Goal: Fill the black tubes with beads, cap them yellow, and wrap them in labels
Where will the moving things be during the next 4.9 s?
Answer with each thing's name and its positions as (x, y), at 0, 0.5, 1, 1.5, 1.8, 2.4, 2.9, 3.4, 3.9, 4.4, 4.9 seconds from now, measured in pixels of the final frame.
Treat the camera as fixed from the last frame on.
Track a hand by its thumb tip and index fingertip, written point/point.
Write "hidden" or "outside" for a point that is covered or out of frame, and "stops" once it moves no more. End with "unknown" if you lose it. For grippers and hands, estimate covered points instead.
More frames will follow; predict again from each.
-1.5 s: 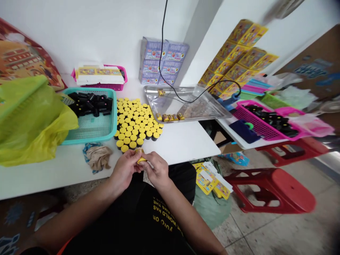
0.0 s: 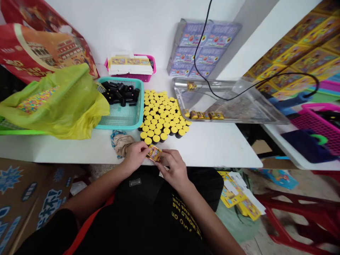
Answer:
yellow printed label: (154, 153) (154, 154) (154, 154) (153, 154) (155, 154) (154, 155) (155, 155) (153, 155) (156, 163) (159, 167) (158, 166)
black tube with yellow cap: (166, 132) (166, 132) (166, 132) (166, 132) (166, 132) (168, 140) (168, 157) (162, 159) (163, 158) (166, 160) (167, 159)
left hand: (150, 148)/(148, 152) (147, 147)/(146, 154) (145, 151)/(144, 147) (142, 151)/(140, 144) (151, 152)/(148, 159) (151, 155)/(144, 158) (156, 159)/(150, 160) (160, 163)/(155, 162) (160, 156)/(158, 157) (161, 155)/(163, 160) (161, 155)/(164, 163)
right hand: (158, 161)/(159, 154) (160, 150)/(158, 147) (159, 153)/(160, 155) (157, 155)/(160, 158) (162, 146)/(162, 145) (165, 139)/(171, 138) (166, 153)/(172, 149) (160, 153)/(167, 150) (160, 153)/(168, 150) (161, 154)/(170, 151) (163, 153)/(172, 153)

